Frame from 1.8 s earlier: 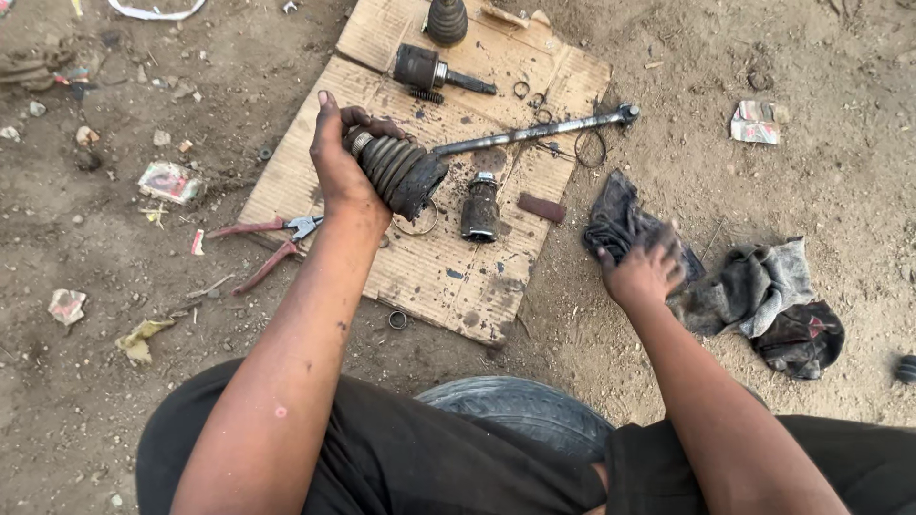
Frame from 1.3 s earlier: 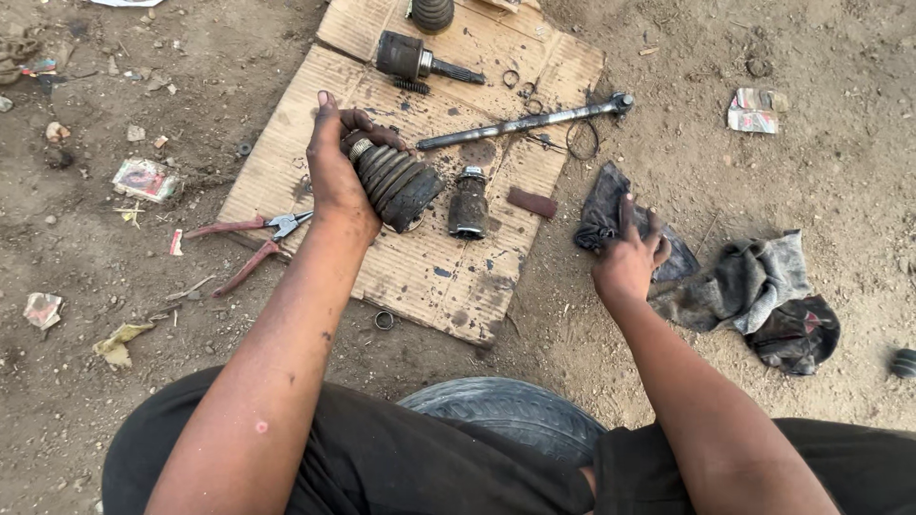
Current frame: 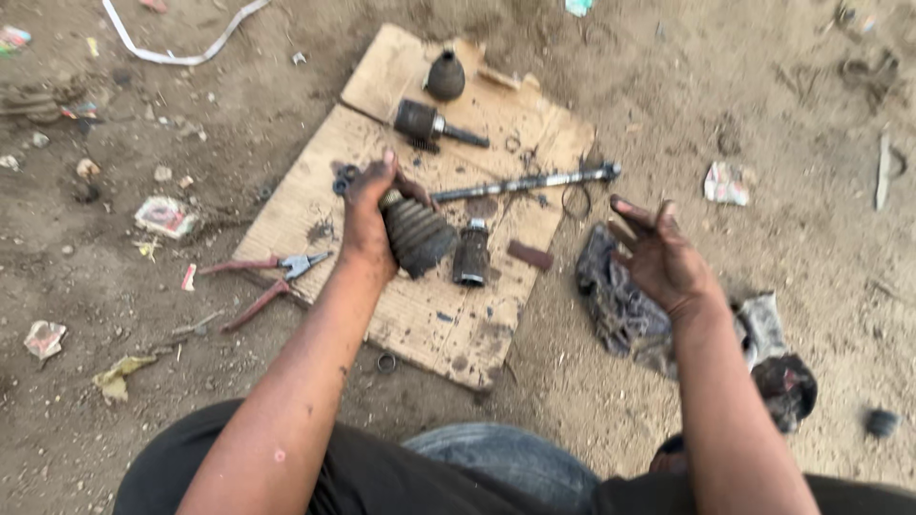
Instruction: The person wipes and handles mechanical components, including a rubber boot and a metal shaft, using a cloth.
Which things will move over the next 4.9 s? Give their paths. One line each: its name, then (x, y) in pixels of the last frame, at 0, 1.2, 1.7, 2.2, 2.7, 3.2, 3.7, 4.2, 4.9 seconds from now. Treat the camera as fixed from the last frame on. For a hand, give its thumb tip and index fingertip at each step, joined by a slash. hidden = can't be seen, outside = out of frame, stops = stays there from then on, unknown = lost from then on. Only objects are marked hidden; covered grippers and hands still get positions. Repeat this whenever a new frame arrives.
ribbed black rubber boot with metal clamp: (417, 235) (407, 241) (415, 248) (422, 244) (412, 224) (430, 234) (425, 225) (427, 224) (412, 208)
dark blue-grey greasy rag: (618, 293) (597, 286) (602, 295) (612, 315) stops
left hand: (387, 153)/(397, 176) (382, 162)/(400, 185) (391, 162)/(411, 187) (393, 157)/(414, 185) (343, 175)/(388, 182) (384, 168)/(409, 190) (365, 161)/(406, 176) (377, 162)/(416, 176) (350, 155)/(381, 166)
right hand: (664, 203)/(611, 206) (589, 255)/(602, 240) (581, 244)/(600, 248) (692, 199)/(618, 196) (515, 268)/(501, 237) (495, 279)/(450, 249) (478, 292)/(444, 242) (483, 277)/(445, 241) (460, 286)/(424, 245)

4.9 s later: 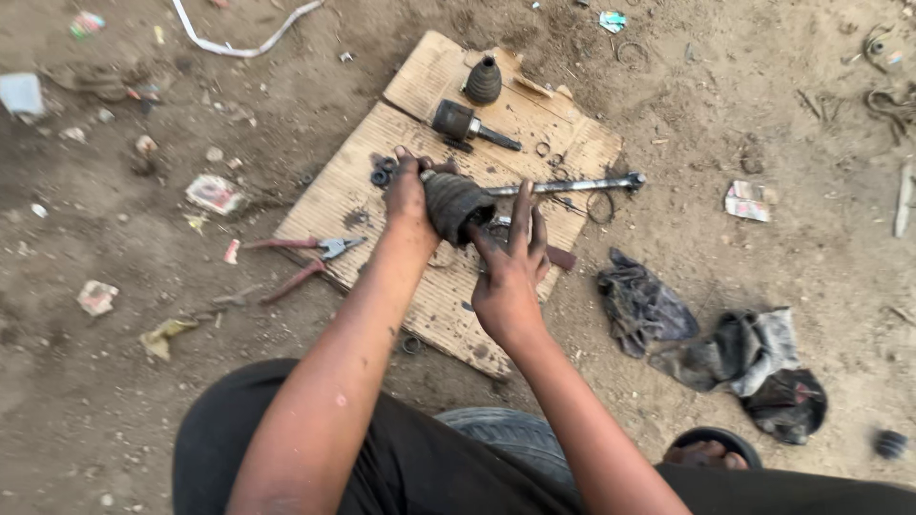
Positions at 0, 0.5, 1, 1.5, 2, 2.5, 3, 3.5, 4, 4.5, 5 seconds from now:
ribbed black rubber boot with metal clamp: (457, 205) (459, 204) (479, 232) (537, 232) (533, 247) (540, 240) (539, 238) (544, 244) (557, 229) (541, 234) (536, 238)
left hand: (400, 151)/(429, 163) (391, 152)/(426, 157) (459, 181)/(451, 168) (542, 277)/(539, 195) (512, 274)/(555, 219) (532, 253)/(558, 204) (540, 258)/(545, 201) (548, 248)/(563, 219) (563, 244)/(600, 233) (545, 271)/(555, 199) (546, 271)/(553, 204)
right hand: (498, 282)/(467, 240) (492, 279)/(468, 232) (481, 273)/(473, 245) (579, 262)/(563, 245) (568, 261)/(553, 239) (555, 281)/(535, 248) (576, 262)/(558, 232) (573, 276)/(550, 251) (556, 300)/(536, 240) (569, 272)/(542, 237) (582, 270)/(551, 247)

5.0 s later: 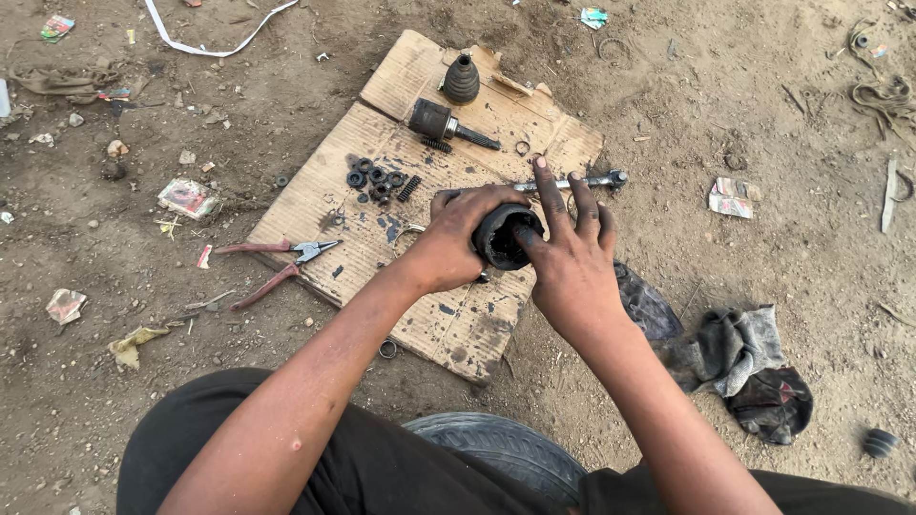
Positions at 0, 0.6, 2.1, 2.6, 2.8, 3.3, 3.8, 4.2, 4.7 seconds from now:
ribbed black rubber boot with metal clamp: (504, 235) (515, 246) (515, 231) (508, 234) (517, 249) (526, 235) (525, 248) (526, 228) (460, 196)
left hand: (515, 269)/(520, 200) (499, 260)/(535, 215) (509, 194)/(511, 214) (504, 222)/(517, 208) (531, 251)/(538, 190) (523, 214)/(517, 193) (538, 229)/(540, 206) (517, 201)/(524, 200) (429, 164)/(450, 169)
right hand: (551, 267)/(520, 244) (547, 278)/(524, 246) (544, 270)/(514, 229) (492, 283)/(489, 250) (502, 307)/(491, 241) (532, 267)/(525, 207) (503, 301)/(488, 245) (505, 286)/(500, 222) (514, 285)/(524, 233)

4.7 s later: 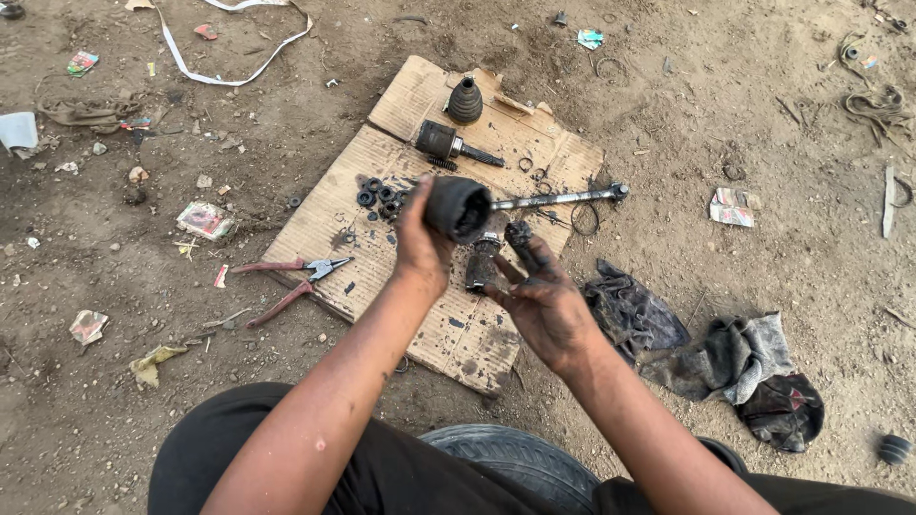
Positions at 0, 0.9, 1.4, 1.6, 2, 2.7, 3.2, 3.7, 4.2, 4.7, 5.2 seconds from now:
ribbed black rubber boot with metal clamp: (457, 207) (430, 219) (424, 220) (426, 221) (428, 223) (439, 228) (445, 229) (448, 231) stops
dark blue-grey greasy rag: (634, 313) (625, 310) (621, 296) (615, 297) (612, 295) (619, 300) (626, 300) stops
left hand: (426, 178)/(446, 182) (405, 185)/(419, 186) (407, 186)/(417, 188) (408, 188)/(417, 190) (409, 189)/(421, 192) (425, 195)/(429, 198) (428, 193)/(435, 200) (431, 197)/(443, 208) stops
right hand: (513, 292)/(520, 241) (620, 340)/(643, 293) (622, 333)/(620, 335) (627, 334)/(622, 334) (625, 333)/(619, 302) (639, 312)/(621, 289) (600, 328)/(598, 316) (610, 327)/(604, 305) (621, 327)/(601, 315) (620, 328)/(604, 322) (636, 320)/(611, 295)

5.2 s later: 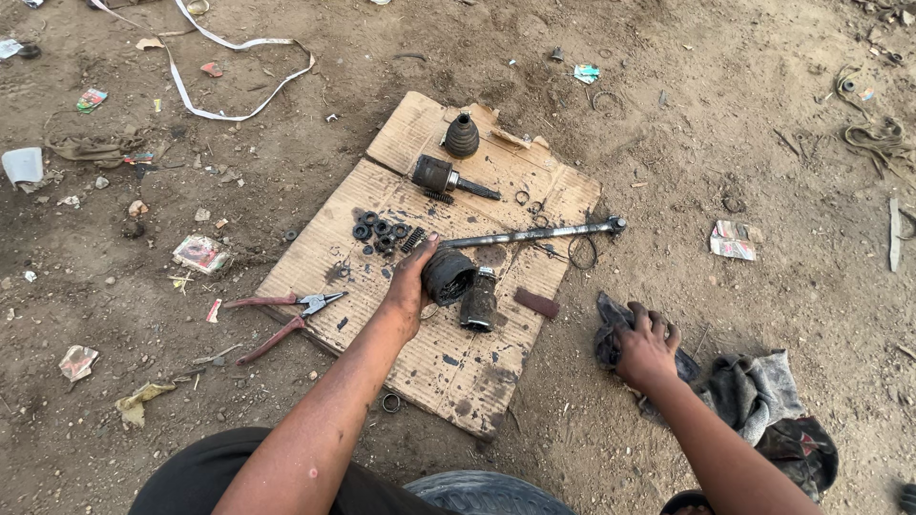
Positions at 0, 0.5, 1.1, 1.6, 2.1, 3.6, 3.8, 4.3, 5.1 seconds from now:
ribbed black rubber boot with metal clamp: (447, 273) (447, 274) (435, 267) (438, 269) (440, 264) (464, 269) (468, 278) (471, 294) (472, 285)
dark blue-grey greasy rag: (627, 335) (628, 354) (628, 354) (620, 336) (621, 327) (609, 343) stops
left hand: (431, 238)/(441, 246) (429, 239)/(443, 246) (417, 234)/(434, 242) (420, 235)/(432, 240) (420, 226)/(434, 232) (427, 232)/(466, 249) (449, 239)/(463, 265) (463, 253)/(435, 263) (460, 249)/(435, 244)
right hand: (638, 359)/(612, 332) (615, 296)/(596, 272) (627, 315)/(626, 303) (645, 383)/(652, 361) (654, 352)/(652, 329) (516, 318)/(488, 281) (511, 306)/(492, 279) (510, 308)/(494, 293) (526, 322)/(491, 295)

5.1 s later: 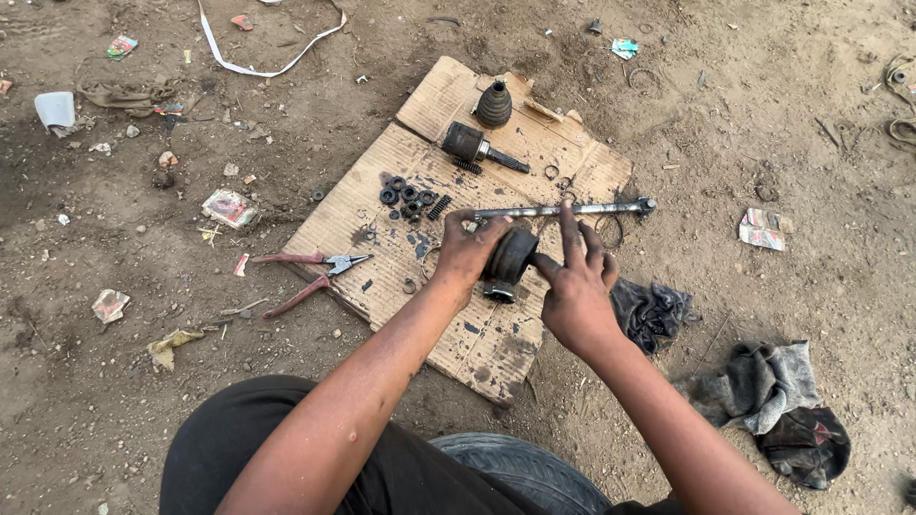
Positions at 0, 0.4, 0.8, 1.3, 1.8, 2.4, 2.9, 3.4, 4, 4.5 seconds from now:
ribbed black rubber boot with metal clamp: (510, 253) (517, 241) (500, 237) (500, 241) (493, 235) (483, 231) (492, 237) (505, 241) (502, 246) (504, 249)
left hand: (501, 216)/(472, 211) (508, 215)/(465, 184) (479, 206)/(495, 205) (466, 200)/(482, 202) (443, 196)/(475, 191) (421, 188)/(478, 192) (425, 194)/(457, 202) (466, 193)/(488, 185) (460, 181)/(478, 191) (469, 184)/(477, 198)
right hand: (564, 293)/(530, 263) (555, 288)/(536, 254) (539, 302)/(519, 247) (529, 311)/(516, 259) (515, 320)/(498, 268) (526, 313)/(514, 267) (548, 289)/(546, 240) (550, 300)/(527, 252) (531, 308)/(513, 262) (537, 307)/(513, 268)

